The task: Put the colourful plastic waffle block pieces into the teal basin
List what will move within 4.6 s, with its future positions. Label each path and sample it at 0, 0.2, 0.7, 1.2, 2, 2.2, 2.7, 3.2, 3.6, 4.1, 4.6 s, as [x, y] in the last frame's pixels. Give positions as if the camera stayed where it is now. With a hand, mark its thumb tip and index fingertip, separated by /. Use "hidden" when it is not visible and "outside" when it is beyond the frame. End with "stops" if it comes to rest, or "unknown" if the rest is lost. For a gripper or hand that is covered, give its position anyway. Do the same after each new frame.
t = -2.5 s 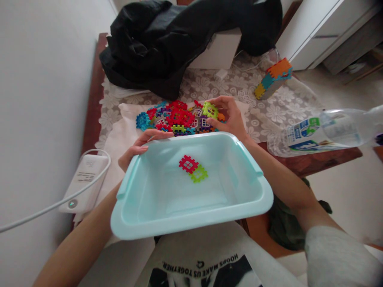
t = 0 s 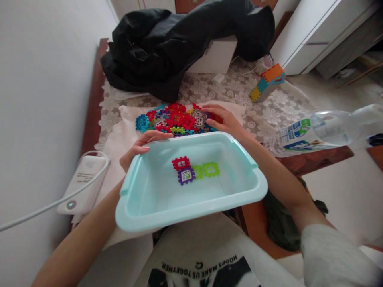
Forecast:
grey waffle piece with white window: [199, 119] [199, 119] [200, 120] [214, 110] [210, 158] stops
grey waffle piece with white window: hidden hidden hidden [199, 118] [199, 118] [204, 118] [219, 114] [213, 170] stops
red window waffle piece: hidden hidden hidden hidden hidden hidden [204, 117] [205, 120] [214, 118] [230, 142] [195, 172]
right hand: [205, 123]/[197, 113] [200, 131]/[194, 117] [199, 131]/[199, 121] [225, 113]/[216, 112] [201, 128]/[199, 120] [203, 123]/[202, 116] [231, 116]/[220, 108] [199, 129]/[198, 116] [205, 118]/[204, 120] [231, 112]/[216, 126] [199, 129]/[198, 121]

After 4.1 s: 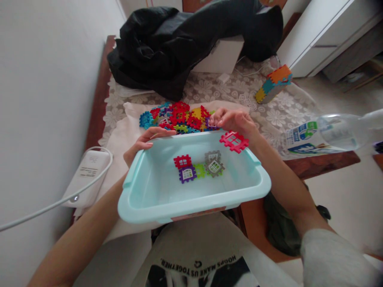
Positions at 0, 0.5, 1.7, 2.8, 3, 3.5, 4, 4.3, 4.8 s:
red window waffle piece: [234, 141] [197, 170] stops
purple waffle piece with white window: [211, 123] [211, 124] [204, 156] stops
red window waffle piece: hidden hidden [214, 116] [226, 134] [221, 153] [212, 162] stops
right hand: [236, 111]/[220, 124] [202, 127]/[202, 119] [207, 121]/[205, 111] [238, 124]/[224, 127] [236, 126]/[221, 133] [230, 110]/[219, 120] [209, 120]/[208, 112] [205, 128]/[204, 119] [203, 128]/[202, 118]

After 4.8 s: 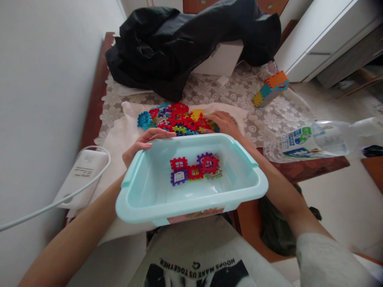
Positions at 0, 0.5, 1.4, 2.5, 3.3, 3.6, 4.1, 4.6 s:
blue window waffle piece: hidden hidden [203, 131] [224, 120] [169, 178] stops
red window waffle piece: hidden hidden hidden [228, 131] [215, 156] stops
blue window waffle piece: hidden hidden hidden hidden hidden hidden [211, 125] [226, 120]
right hand: [202, 130]/[201, 120] [202, 133]/[198, 126] [202, 134]/[199, 132] [233, 119]/[226, 114] [201, 131]/[200, 127] [203, 134]/[201, 124] [202, 130]/[203, 125] [229, 110]/[215, 112]

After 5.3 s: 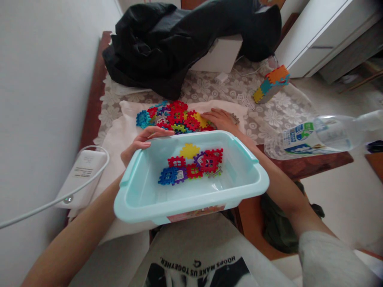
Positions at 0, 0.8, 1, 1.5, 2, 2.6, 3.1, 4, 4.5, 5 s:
yellow waffle piece: hidden hidden hidden hidden hidden [206, 124] [228, 107] [209, 184] stops
lime green waffle piece: hidden [213, 121] [214, 119] [212, 118] [210, 118] [216, 113] [224, 108] [178, 174] stops
red window waffle piece: hidden hidden hidden hidden hidden hidden hidden hidden [207, 123] [214, 142]
right hand: [202, 131]/[199, 118] [205, 124]/[205, 115] [208, 123]/[204, 116] [209, 122]/[201, 117] [206, 121]/[203, 114] [208, 118]/[208, 115] [230, 100]/[223, 98] [205, 128]/[204, 119] [208, 119]/[213, 114] [227, 113]/[223, 116]

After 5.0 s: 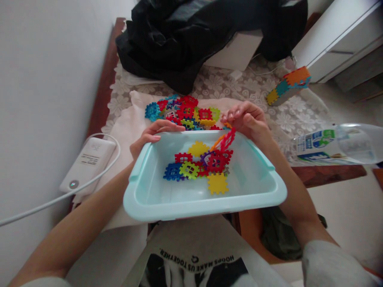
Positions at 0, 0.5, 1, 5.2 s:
red window waffle piece: [228, 140] [205, 165] stops
orange waffle piece with white window: [219, 142] [193, 160] stops
red window waffle piece: hidden hidden [223, 122] [215, 143]
bunch of yellow and red waffle pieces: hidden [207, 119] [207, 119] [237, 104]
right hand: [245, 111]/[237, 114] [213, 127]/[212, 121] [216, 126]/[213, 115] [236, 104]/[243, 96]

